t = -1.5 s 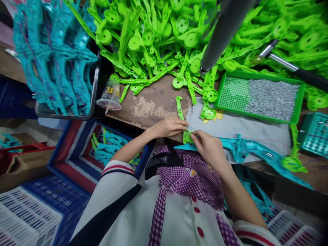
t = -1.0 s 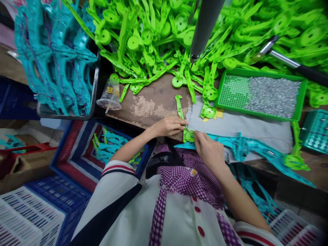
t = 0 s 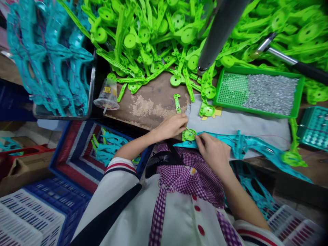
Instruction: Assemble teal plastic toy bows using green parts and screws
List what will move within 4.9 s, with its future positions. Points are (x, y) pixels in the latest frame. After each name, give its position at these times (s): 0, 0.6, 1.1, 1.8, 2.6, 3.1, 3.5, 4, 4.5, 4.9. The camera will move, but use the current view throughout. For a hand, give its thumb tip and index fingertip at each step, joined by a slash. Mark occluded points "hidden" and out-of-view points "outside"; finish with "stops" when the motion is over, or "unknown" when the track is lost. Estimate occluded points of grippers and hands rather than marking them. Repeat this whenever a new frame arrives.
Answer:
teal toy bow with green limbs: (238, 145) (242, 145) (242, 144) stops
thin dark red bowstring: (195, 135) (203, 138) (206, 138) (208, 137) (209, 136) (210, 135) (217, 137) hidden hidden hidden
left hand: (186, 128)/(185, 128) (182, 133)/(196, 134) (181, 132)/(194, 137) (182, 133)/(194, 138) (183, 133)/(198, 136) (182, 136)/(199, 140) stops
right hand: (197, 137)/(200, 141) (204, 140)/(204, 140) (208, 137)/(207, 140) (208, 134)/(209, 140) (209, 136)/(209, 140) (208, 135)/(209, 140) (219, 136)/(218, 140) (215, 136)/(215, 138) (221, 137)/(221, 138) (221, 135)/(222, 140)

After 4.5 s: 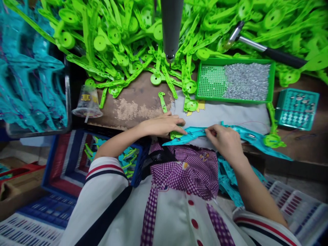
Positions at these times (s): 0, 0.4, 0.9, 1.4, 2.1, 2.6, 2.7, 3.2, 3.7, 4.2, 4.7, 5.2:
teal toy bow with green limbs: (224, 133) (224, 133) (226, 134) (225, 135) (225, 136) (225, 140) (222, 142) (220, 137) stops
thin dark red bowstring: hidden hidden hidden hidden hidden (180, 108) (175, 119) (161, 114) (166, 112) (167, 113) (166, 108) (167, 106)
left hand: (170, 132)/(185, 135) (170, 133)/(186, 135) (170, 133)/(185, 134) (170, 133)/(186, 135) (170, 133)/(187, 134) (170, 129)/(173, 114) (162, 128)/(164, 117) (156, 117)/(156, 113) (163, 111)/(162, 108) (166, 112)/(163, 108) (163, 108)/(163, 105) (164, 106)/(166, 104)
right hand: (207, 130)/(208, 131) (207, 128)/(209, 132) (208, 129)/(210, 132) (193, 131)/(194, 131) (194, 130)/(194, 131) (192, 99)/(186, 97) (179, 114)/(177, 114) (170, 132)/(168, 120) stops

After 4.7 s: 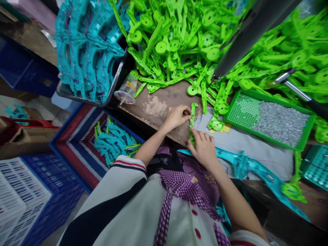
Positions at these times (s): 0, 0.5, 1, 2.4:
thin dark red bowstring: (192, 118) (193, 116) (200, 121) (199, 127)
right hand: (189, 140)/(190, 129) (189, 140)/(191, 129) (201, 128)/(198, 123) (201, 134)/(200, 134)

